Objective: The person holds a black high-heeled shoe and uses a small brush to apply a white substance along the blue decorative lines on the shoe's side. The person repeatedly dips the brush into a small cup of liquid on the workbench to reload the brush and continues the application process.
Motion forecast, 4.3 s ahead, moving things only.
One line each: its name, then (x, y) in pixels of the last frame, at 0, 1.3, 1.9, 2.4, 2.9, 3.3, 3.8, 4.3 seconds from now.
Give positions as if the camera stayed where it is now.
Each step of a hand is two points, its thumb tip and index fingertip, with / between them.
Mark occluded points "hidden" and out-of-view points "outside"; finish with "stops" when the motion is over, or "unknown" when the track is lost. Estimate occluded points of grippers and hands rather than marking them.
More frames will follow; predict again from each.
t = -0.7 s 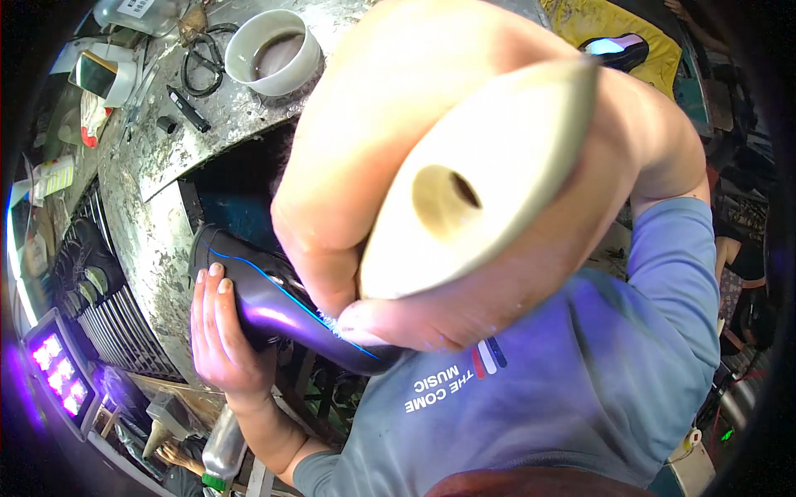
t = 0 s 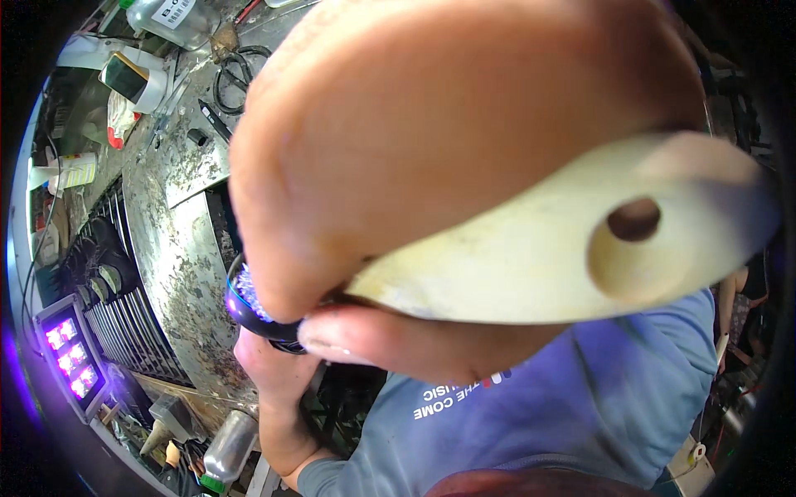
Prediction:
black leather shoe with blue line: (264, 317) (330, 305) (330, 308) (324, 314) (321, 320) (296, 320) (271, 300) (265, 296)
small brush with cream wooden handle: (535, 248) (386, 271) (311, 62) (319, 34) (311, 245) (368, 293) (397, 321) (533, 388)
left hand: (331, 328)/(271, 291) (287, 316)/(309, 275) (279, 329)/(295, 292) (261, 328)/(282, 292) (271, 331)/(291, 298) (265, 326)/(283, 295) (254, 324)/(273, 296) (248, 317)/(278, 282)
right hand: (456, 332)/(438, 310) (339, 289)/(334, 283) (308, 75)/(305, 57) (285, 70)/(283, 49) (293, 299)/(274, 267) (350, 322)/(325, 286) (387, 320)/(359, 293) (410, 329)/(380, 303)

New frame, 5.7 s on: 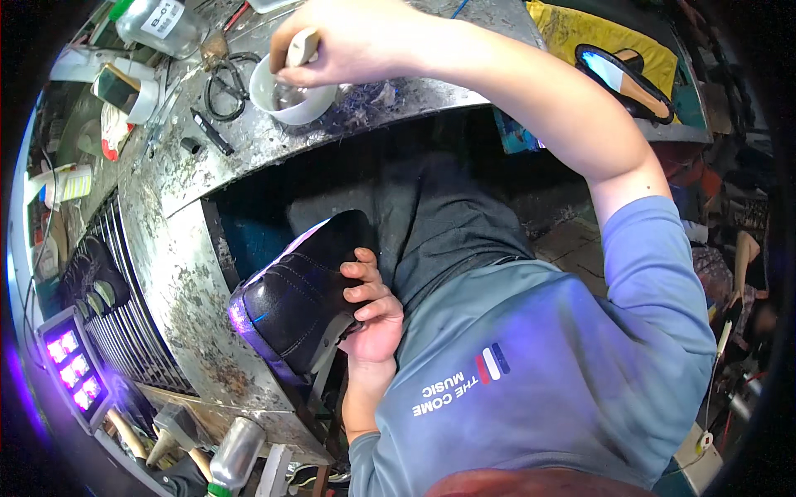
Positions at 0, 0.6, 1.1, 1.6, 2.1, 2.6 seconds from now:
black leather shoe with blue line: (301, 296) (294, 338) (289, 375) (288, 366) (295, 345) (307, 314)
small brush with cream wooden handle: (298, 56) (255, 338) (298, 280) (331, 267) (292, 235) (337, 150)
left hand: (334, 277)/(356, 247) (330, 278)/(353, 249) (344, 277)/(362, 253) (343, 285)/(353, 276) (336, 301)/(343, 290) (333, 312)/(351, 293)
right hand: (272, 78)/(278, 60) (280, 337)/(263, 313) (284, 314)/(272, 291) (295, 308)/(285, 285) (301, 287)/(296, 266) (336, 209)/(333, 189)

